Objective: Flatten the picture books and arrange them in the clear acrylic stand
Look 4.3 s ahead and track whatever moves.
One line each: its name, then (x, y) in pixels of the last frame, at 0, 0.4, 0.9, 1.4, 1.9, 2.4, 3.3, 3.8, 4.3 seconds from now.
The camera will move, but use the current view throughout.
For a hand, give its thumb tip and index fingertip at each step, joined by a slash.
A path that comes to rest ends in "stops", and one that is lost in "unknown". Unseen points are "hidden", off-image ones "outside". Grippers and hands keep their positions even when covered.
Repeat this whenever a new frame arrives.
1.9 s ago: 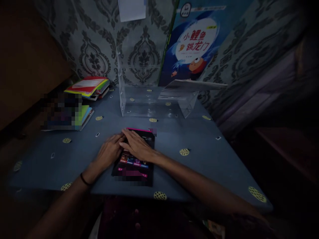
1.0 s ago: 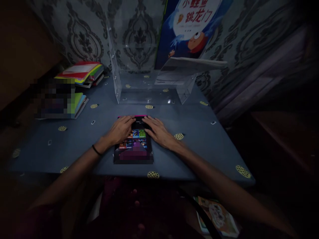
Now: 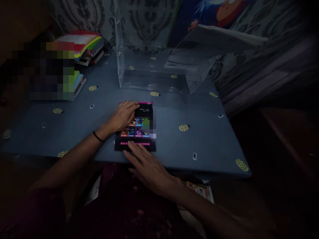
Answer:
magenta and black picture book: (136, 125) (136, 126) (137, 125) (140, 109) (136, 128) stops
left hand: (134, 111)/(141, 107) (130, 110)/(130, 100) (118, 103)/(115, 96) (131, 102)/(133, 97) (115, 128)/(127, 128) (121, 129)/(129, 128) (147, 129)/(153, 123) (138, 137)/(147, 134) (123, 108)/(130, 106)
right hand: (131, 168)/(122, 151) (152, 160)/(148, 142) (151, 154)/(145, 141) (155, 140)/(150, 127) (165, 122)/(157, 119) (115, 117)/(114, 109) (152, 108)/(144, 103) (148, 111)/(142, 105) (119, 137)/(108, 135)

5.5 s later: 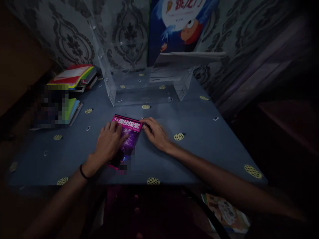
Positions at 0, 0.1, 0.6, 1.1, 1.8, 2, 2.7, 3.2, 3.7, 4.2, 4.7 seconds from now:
magenta and black picture book: (123, 140) (119, 140) (119, 138) (119, 138) (117, 136) (119, 127) (129, 149) (125, 143) (118, 142) (121, 139) (120, 139)
left hand: (127, 135)/(122, 127) (134, 143)/(126, 131) (127, 139)/(125, 139) (129, 142)/(127, 143) (123, 147)/(127, 131) (121, 138)/(122, 132) (137, 152)/(127, 151) (118, 163)/(129, 153) (129, 149)/(128, 137) (127, 144)/(126, 141) (128, 144)/(127, 145)
right hand: (144, 126)/(136, 123) (144, 126)/(137, 123) (149, 124)/(142, 120) (149, 124)/(141, 119) (148, 125)/(142, 120) (144, 126)/(139, 120) (141, 137)/(136, 133) (144, 132)/(139, 122) (142, 136)/(136, 127) (142, 134)/(138, 127) (147, 132)/(137, 125)

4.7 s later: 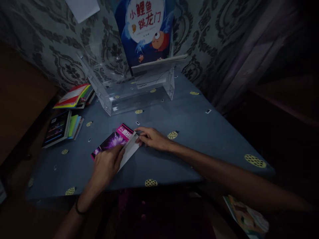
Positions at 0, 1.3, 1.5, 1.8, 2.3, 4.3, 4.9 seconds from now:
magenta and black picture book: (116, 146) (116, 149) (115, 148) (112, 148) (106, 146) (105, 146) (124, 139)
left hand: (122, 150)/(123, 151) (129, 155)/(127, 149) (127, 159)/(127, 150) (120, 165)/(117, 152) (121, 165)/(116, 153) unknown
right hand: (139, 136)/(130, 131) (139, 136)/(133, 135) (140, 137)/(133, 134) (136, 138)/(128, 135) (122, 136)/(114, 134) (121, 158)/(114, 160) unknown

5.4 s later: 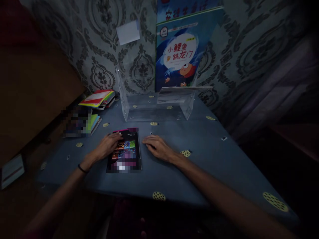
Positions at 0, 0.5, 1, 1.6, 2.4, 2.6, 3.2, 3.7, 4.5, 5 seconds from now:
magenta and black picture book: (125, 150) (124, 151) (118, 156) (118, 154) (118, 154) (118, 154) (116, 152) (113, 147) (114, 148) (115, 150)
left hand: (118, 142)/(124, 140) (138, 137)/(142, 133) (136, 152)/(141, 147) (139, 150)/(137, 150) (139, 150)/(136, 150) (136, 156)/(134, 148) (116, 177)/(113, 162) (116, 168)/(116, 165) (115, 173)/(116, 169) (110, 154)/(111, 147)
right hand: (146, 145)/(140, 144) (146, 145)/(140, 145) (147, 142)/(141, 140) (145, 144)/(139, 141) (145, 145)/(138, 142) (144, 147)/(137, 145) (142, 145)/(135, 142) (129, 154)/(123, 150) (125, 172)/(116, 168) (119, 162)/(114, 157)

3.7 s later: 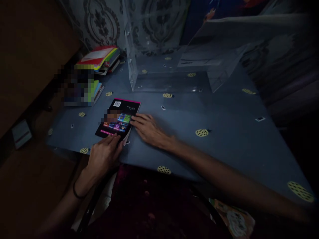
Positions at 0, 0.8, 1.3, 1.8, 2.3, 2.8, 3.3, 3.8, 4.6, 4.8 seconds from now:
magenta and black picture book: (118, 120) (119, 121) (120, 123) (120, 124) (122, 130) (122, 132) (125, 131) (131, 108) (139, 102) (145, 103)
left hand: (122, 141)/(121, 138) (120, 147)/(121, 142) (115, 127)/(116, 120) (112, 125)/(112, 119) (102, 124)/(109, 121) (103, 126)/(106, 122) (106, 131)/(106, 117) (115, 114)/(117, 117) (120, 87)/(129, 91) (124, 82)/(137, 87)
right hand: (136, 128)/(129, 123) (131, 145)/(121, 141) (124, 135)/(119, 130) (132, 121)/(129, 112) (137, 130)/(130, 122) (139, 129)/(129, 122) (138, 131)/(131, 123) (143, 122)/(136, 118) (152, 112)/(157, 120) (157, 113)/(160, 121)

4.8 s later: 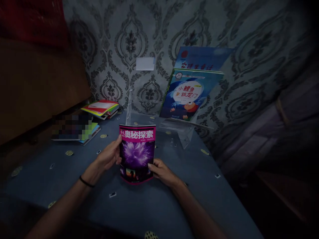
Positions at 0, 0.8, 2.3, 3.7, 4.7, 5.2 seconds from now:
magenta and black picture book: (137, 153) (144, 148) (168, 153) (185, 110) (180, 116) (181, 115)
left hand: (125, 134)/(133, 138) (131, 135)/(137, 135) (161, 140)/(160, 140) (170, 107)/(169, 111) (166, 112)/(163, 113) (166, 110)/(165, 113)
right hand: (147, 164)/(147, 170) (160, 148)/(158, 154) (189, 149)/(180, 155) (203, 109)/(201, 117) (195, 116)/(192, 117) (198, 115)/(194, 117)

